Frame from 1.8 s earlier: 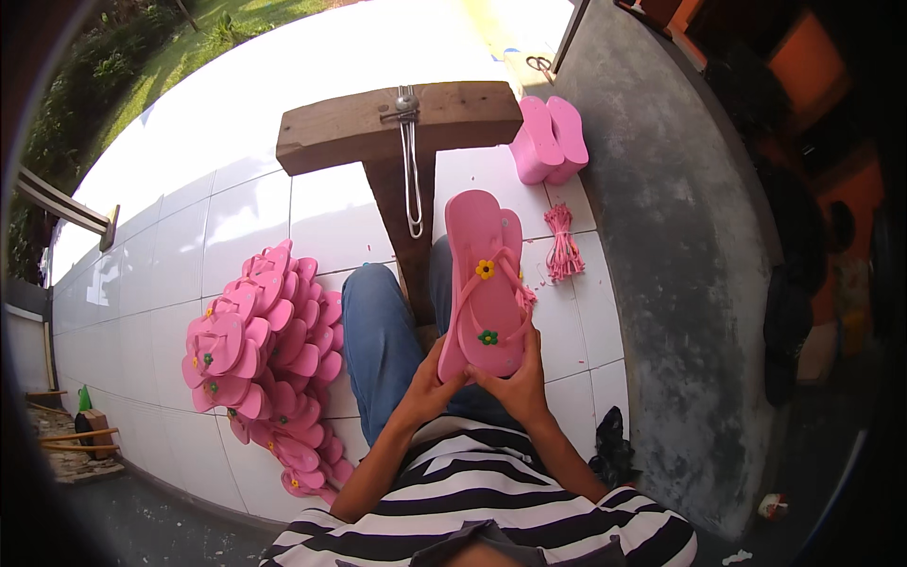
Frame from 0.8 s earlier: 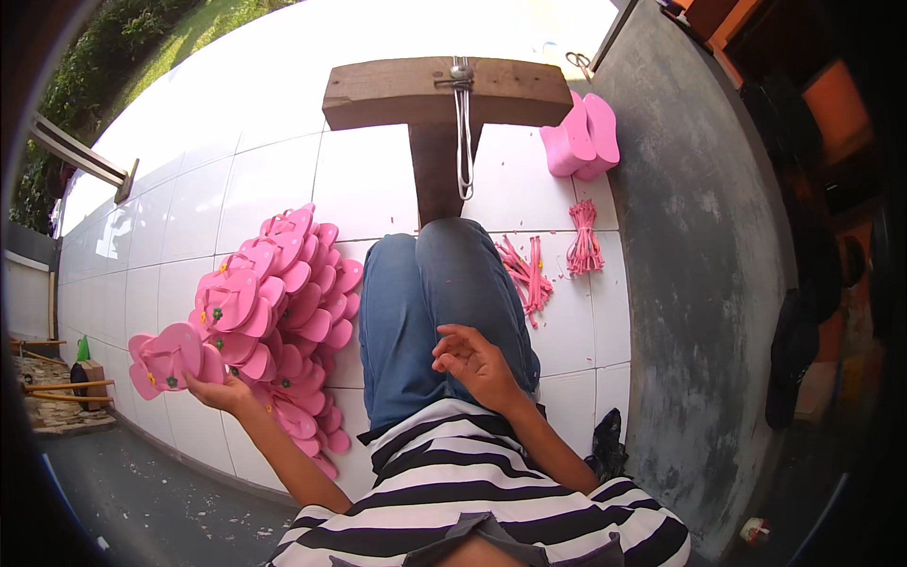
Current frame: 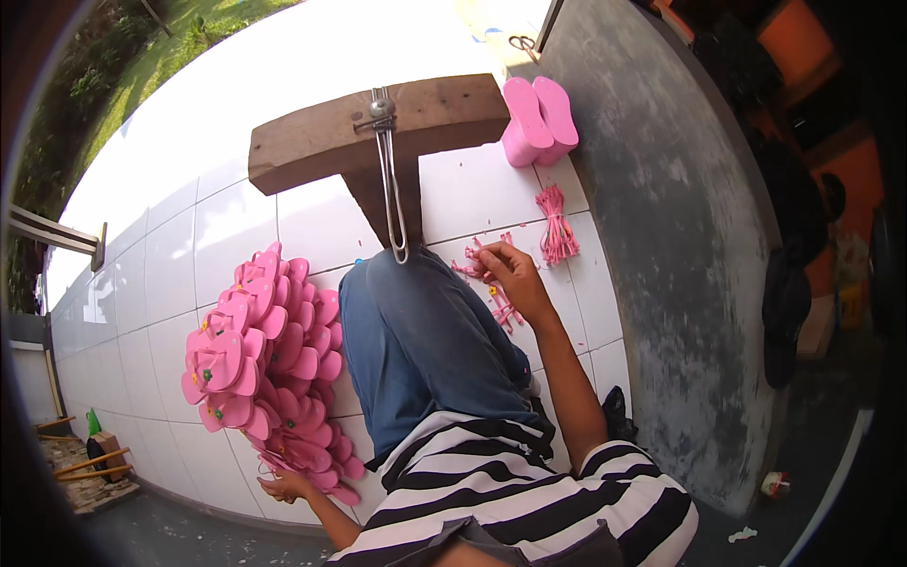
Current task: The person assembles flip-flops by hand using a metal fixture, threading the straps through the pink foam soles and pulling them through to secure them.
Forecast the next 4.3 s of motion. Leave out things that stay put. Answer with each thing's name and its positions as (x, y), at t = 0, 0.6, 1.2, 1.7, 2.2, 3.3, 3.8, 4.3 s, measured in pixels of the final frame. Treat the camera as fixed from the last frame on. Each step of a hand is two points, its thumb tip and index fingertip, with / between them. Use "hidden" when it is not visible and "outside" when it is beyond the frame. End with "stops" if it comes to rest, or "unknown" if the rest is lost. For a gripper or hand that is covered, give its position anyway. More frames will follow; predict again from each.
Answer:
pink foam sole: (527, 113) (530, 108) (524, 166) (456, 313) (386, 268) (382, 163) (380, 168) (389, 166)
left hand: (274, 468)/(262, 478) (410, 371)/(402, 350) (392, 333)/(391, 320) (448, 331)/(437, 289) (415, 284)/(375, 270) (387, 133)/(348, 92) (384, 135)/(353, 107) (404, 144)/(353, 115)
right hand: (486, 255)/(476, 256) (530, 146)/(556, 137) (525, 206)/(519, 207) (473, 345)/(515, 286) (442, 275)/(446, 250) (424, 155)/(470, 187) (544, 143)/(538, 160) (551, 136)/(571, 123)

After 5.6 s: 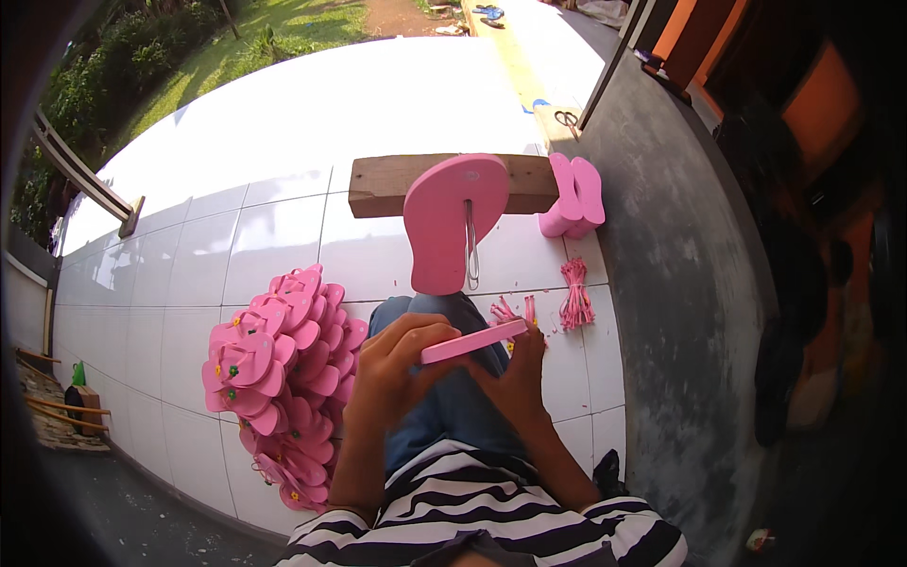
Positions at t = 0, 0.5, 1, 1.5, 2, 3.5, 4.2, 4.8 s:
pink foam sole: (473, 342) (485, 272) (492, 238) (469, 227) (461, 225) (457, 217) (465, 223) (465, 223)
pink strap with yellow flower: hidden hidden hidden hidden hidden (537, 315) (465, 417) (462, 412)
pink strap with green flower: hidden hidden hidden hidden hidden (540, 318) (466, 415) (472, 397)
left hand: (460, 357)/(456, 328) (457, 324)/(451, 299) (467, 265)/(439, 252) (449, 170)/(423, 155) (424, 150)/(416, 105) (417, 125)/(415, 115) (455, 403)/(458, 382) (463, 403)/(459, 389)
right hand: (472, 360)/(510, 321) (487, 322)/(505, 299) (481, 293)/(519, 241) (474, 230)/(548, 202) (414, 272)/(490, 244) (541, 323)/(544, 322) (473, 414)/(478, 392) (465, 402)/(463, 382)

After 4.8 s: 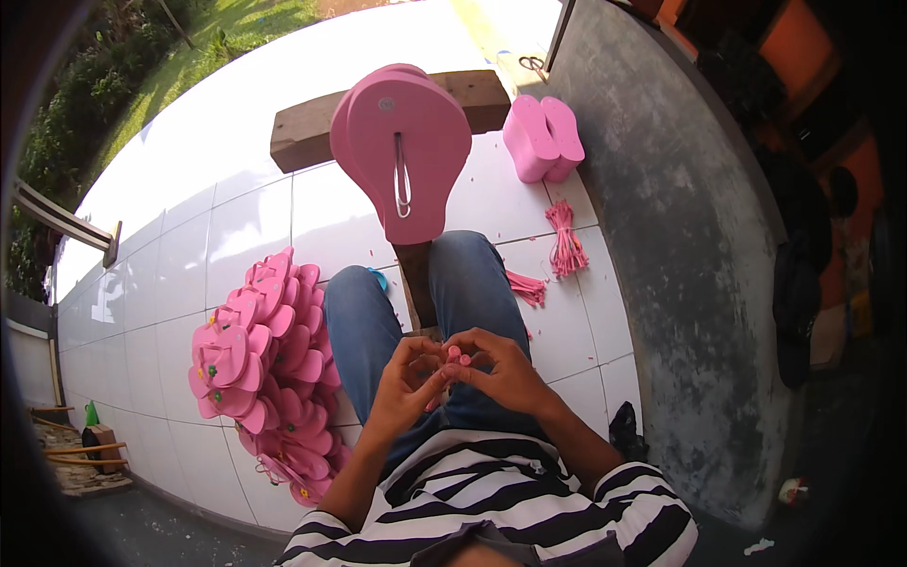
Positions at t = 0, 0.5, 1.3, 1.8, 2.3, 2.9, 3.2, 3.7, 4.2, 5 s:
pink foam sole: (407, 156) (407, 156) (407, 156) (407, 156) (407, 156) (405, 156) (399, 162) (413, 185) (419, 207) (424, 215)
pink strap with yellow flower: (441, 383) (455, 367) (431, 368) (348, 393) (408, 382) stops
pink strap with green flower: (458, 363) (469, 336) (500, 396) (563, 364) (450, 217) (425, 224) (417, 188) (447, 227) (472, 304) (466, 273)
left hand: (448, 371)/(444, 356) (470, 355)/(456, 335) (439, 374)/(436, 389) (365, 406)/(372, 411) (381, 208)/(372, 169) (388, 131)/(377, 86) (386, 131)/(376, 87) (395, 169)/(378, 135) (378, 193)/(385, 167) (406, 164)/(425, 172)
right hand: (451, 370)/(446, 348) (474, 317)/(468, 303) (461, 360)/(467, 384) (561, 373)/(564, 382) (460, 230)/(457, 213) (431, 236)/(433, 217) (427, 201)/(427, 186) (432, 193)/(451, 131) (395, 240)/(421, 171) (403, 200)/(394, 150)

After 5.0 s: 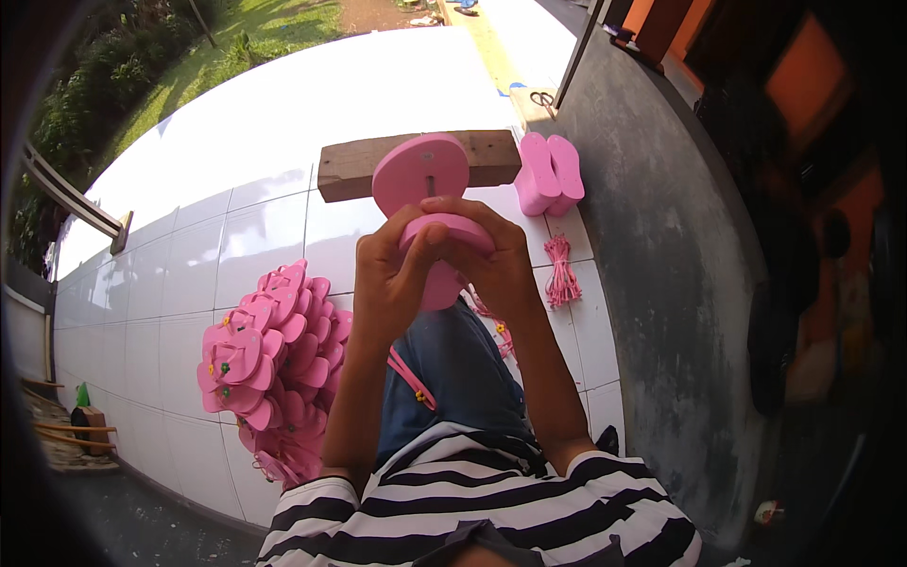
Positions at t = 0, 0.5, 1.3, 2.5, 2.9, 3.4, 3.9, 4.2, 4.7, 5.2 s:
pink foam sole: (445, 252) (459, 275) (403, 357) (460, 278) (450, 183) (446, 202) (446, 202) (446, 202) (445, 198) (449, 191)
pink strap with green flower: (476, 302) (453, 352) (427, 408) hidden (451, 296) (443, 303) (448, 285) (442, 294) (443, 289) (444, 296)
left hand: (437, 215)/(449, 219) (461, 261)/(452, 249) (406, 330)/(395, 308) (433, 278)/(413, 259) (425, 179)/(406, 170) (446, 323)/(438, 304) (387, 343)/(387, 326) (410, 321)/(404, 313) (396, 248)/(400, 242) (427, 171)/(427, 137)
right hand: (430, 240)/(425, 198) (440, 271)/(437, 232) (420, 362)/(433, 365) (449, 291)/(470, 249) (449, 204)/(511, 150) (448, 318)/(445, 305) (487, 325)/(480, 324) (498, 307)/(498, 284) (458, 265)/(459, 254) (423, 284)/(429, 277)

